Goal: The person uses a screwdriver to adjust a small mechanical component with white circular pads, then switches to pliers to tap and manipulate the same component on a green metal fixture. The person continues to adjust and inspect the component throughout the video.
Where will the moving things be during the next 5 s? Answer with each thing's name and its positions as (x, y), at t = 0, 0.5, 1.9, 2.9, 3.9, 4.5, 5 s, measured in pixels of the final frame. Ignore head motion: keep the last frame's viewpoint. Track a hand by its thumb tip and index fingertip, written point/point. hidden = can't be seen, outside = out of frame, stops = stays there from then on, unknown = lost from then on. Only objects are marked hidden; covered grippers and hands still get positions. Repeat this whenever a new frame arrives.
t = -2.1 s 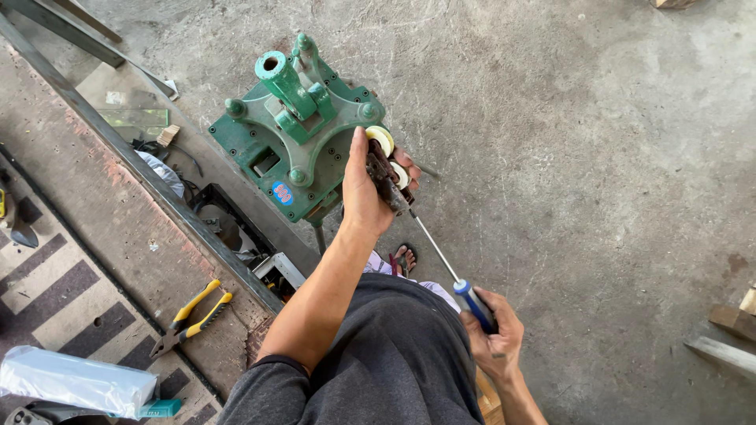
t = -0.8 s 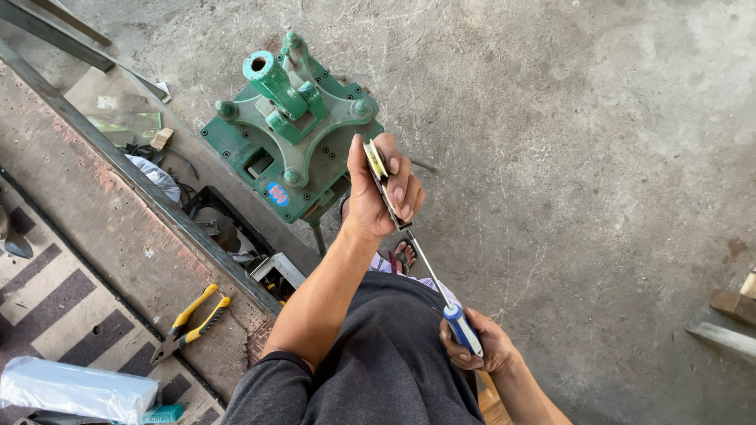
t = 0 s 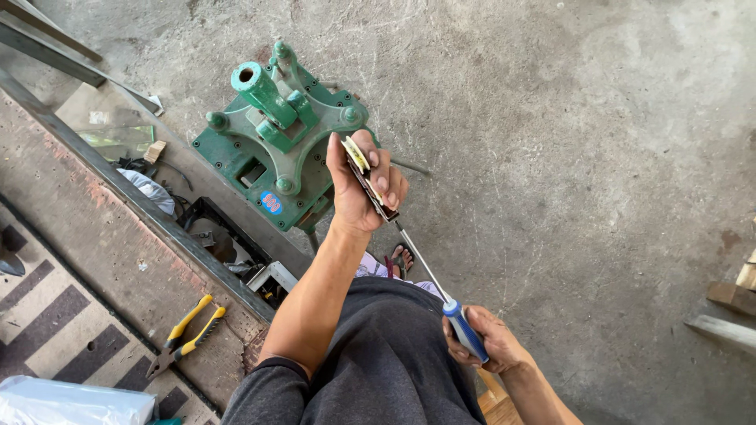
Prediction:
metal roller assembly with two white wheels: (369, 179) (376, 181) (366, 178) (372, 190) (380, 191) (384, 162) (408, 175)
blue and white screwdriver: (446, 300) (444, 282) (451, 287) (444, 295) (445, 294) (474, 279) (516, 279)
left hand: (331, 136)/(370, 162) (339, 144)/(375, 160) (328, 140)/(369, 160) (334, 159)/(375, 172) (344, 155)/(379, 172) (341, 141)/(385, 141) (416, 200)/(415, 159)
right hand: (473, 306)/(452, 333) (434, 310)/(452, 285) (453, 329)/(460, 296) (444, 321)/(449, 299) (448, 325)/(446, 303) (470, 317)/(469, 301) (489, 305)/(505, 283)

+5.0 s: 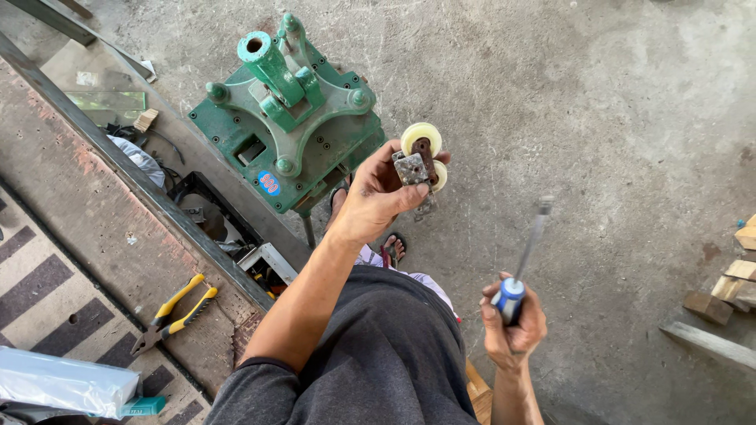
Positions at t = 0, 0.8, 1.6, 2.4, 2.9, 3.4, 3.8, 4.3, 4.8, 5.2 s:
metal roller assembly with two white wheels: (418, 163) (410, 163) (412, 183) (415, 180) (424, 186) (429, 189) (431, 191) (421, 192) (451, 228) (463, 243)
blue and white screwdriver: (516, 276) (525, 258) (467, 213) (483, 234) (484, 237) (484, 235) (479, 235) (475, 237) (548, 237) (558, 230)
left hand: (425, 190)/(427, 148) (399, 165)/(410, 144) (402, 170)/(423, 169) (439, 209)/(416, 154) (441, 215)/(418, 153) (447, 226)/(425, 156) (447, 226)/(430, 157) (437, 223)/(433, 169) (452, 268)/(457, 192) (461, 280)/(474, 206)
right hand: (487, 301)/(504, 280) (494, 282)/(513, 259) (462, 247)/(477, 223) (461, 271)/(467, 253) (462, 272)/(467, 256) (462, 271)/(466, 252) (458, 272)/(462, 253) (455, 273)/(460, 255) (467, 258)/(505, 233) (484, 257)/(514, 216)

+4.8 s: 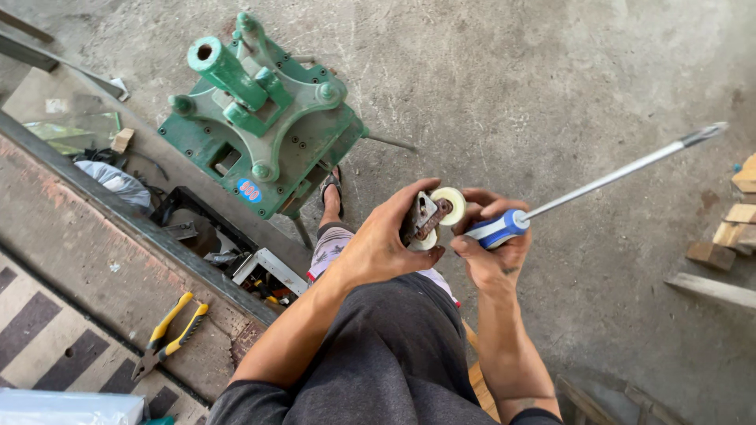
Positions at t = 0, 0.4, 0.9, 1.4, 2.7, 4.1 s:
metal roller assembly with two white wheels: (432, 216) (445, 230) (448, 219) (448, 195) (382, 140) (224, 80)
blue and white screwdriver: (532, 214) (539, 206) (544, 218) (510, 159) (452, 172) (279, 58)
left hand: (438, 256)/(434, 178) (447, 268)/(452, 191) (448, 260)/(447, 191) (449, 244)/(442, 192) (387, 153)/(362, 111) (224, 82)/(215, 81)
right hand: (453, 244)/(487, 214) (469, 242)/(493, 197) (461, 229)/(492, 209) (459, 197)/(468, 168) (444, 202)/(459, 165) (307, 108)/(301, 46)

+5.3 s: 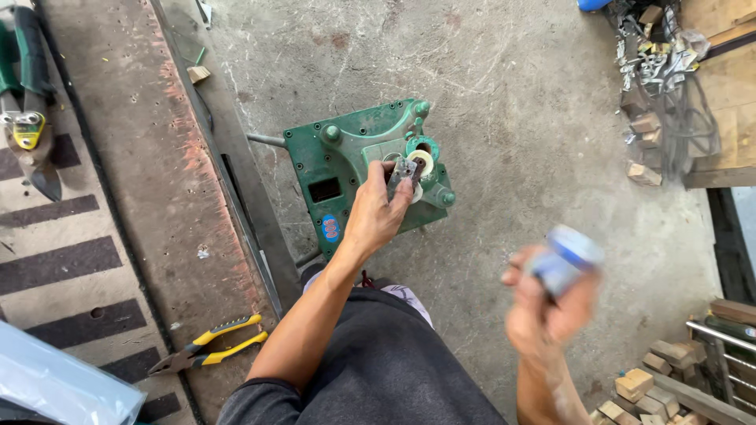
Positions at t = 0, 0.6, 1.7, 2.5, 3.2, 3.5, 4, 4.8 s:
metal roller assembly with two white wheels: (408, 172) (408, 172) (408, 169) (406, 168) (412, 189) (439, 251) (455, 261) (450, 261)
blue and white screwdriver: (573, 244) (461, 209) (546, 290) (463, 214) (519, 220) (532, 251) (554, 290) (535, 254)
left hand: (410, 180)/(396, 167) (410, 179)/(396, 165) (408, 176)/(394, 162) (407, 176)/(394, 160) (411, 188)/(412, 177) (429, 254)/(435, 236) (441, 269)/(445, 243) (433, 253)/(447, 251)
right hand: (513, 264)/(537, 233) (462, 247)/(473, 233) (466, 249)/(480, 224) (450, 242)/(462, 229) (462, 238)/(474, 223) (454, 268)/(480, 219) (467, 279)/(497, 254) (462, 268)/(497, 235)

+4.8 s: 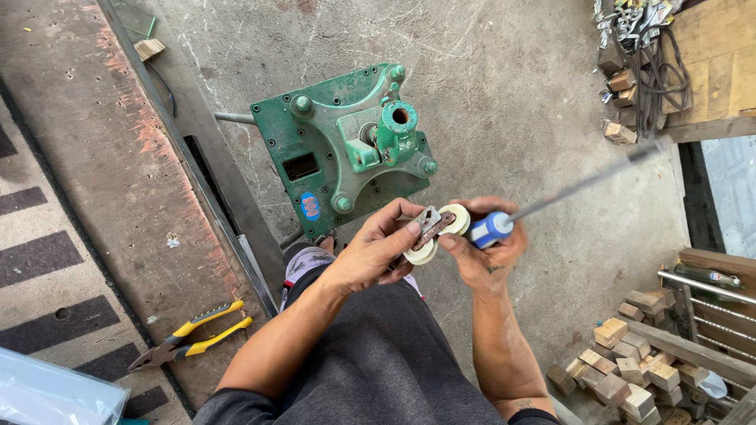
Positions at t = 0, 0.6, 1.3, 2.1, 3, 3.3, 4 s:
metal roller assembly with two white wheels: (431, 230) (388, 193) (377, 157) (388, 142) (387, 140) (383, 134) (396, 138)
blue and white screwdriver: (515, 217) (474, 176) (446, 181) (556, 200) (25, 230) stops
yellow-handled pliers: (181, 342) (181, 342) (181, 342) (181, 342) (181, 342) (179, 315) (506, 166)
left hand: (414, 224)/(428, 220) (377, 182)/(405, 197) (392, 182)/(395, 178) (394, 152)/(391, 165) (395, 139)/(392, 132) (391, 141)/(391, 134) (401, 146)/(403, 141)
right hand: (444, 237)/(477, 201) (452, 226)/(484, 179) (434, 231)/(457, 191) (511, 227)/(541, 195) (206, 353)/(159, 311) (200, 321)/(183, 296) (521, 215)/(499, 199)

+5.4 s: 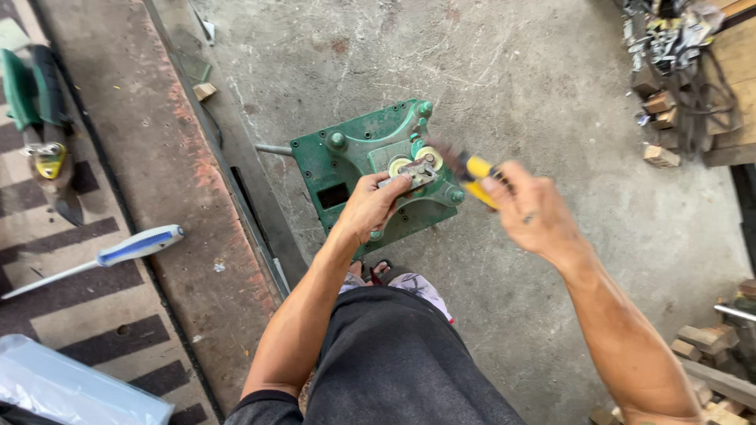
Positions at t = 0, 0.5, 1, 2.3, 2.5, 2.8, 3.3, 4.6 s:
yellow-handled pliers: (470, 172) (513, 144) (592, 121) (688, 134) (459, 179) (573, 169) (571, 220) (669, 141)
left hand: (414, 174)/(420, 184) (413, 172)/(419, 184) (413, 171)/(417, 184) (413, 169)/(418, 185) (414, 170)/(420, 182) (420, 188)/(419, 177) (414, 187)/(418, 182) (414, 173)/(417, 189)
right hand: (487, 184)/(494, 189) (521, 178)/(534, 170) (551, 172)/(573, 170) (590, 178)/(608, 167) (484, 198)/(492, 190) (539, 217)/(551, 199) (562, 258)/(532, 221) (601, 194)/(564, 183)

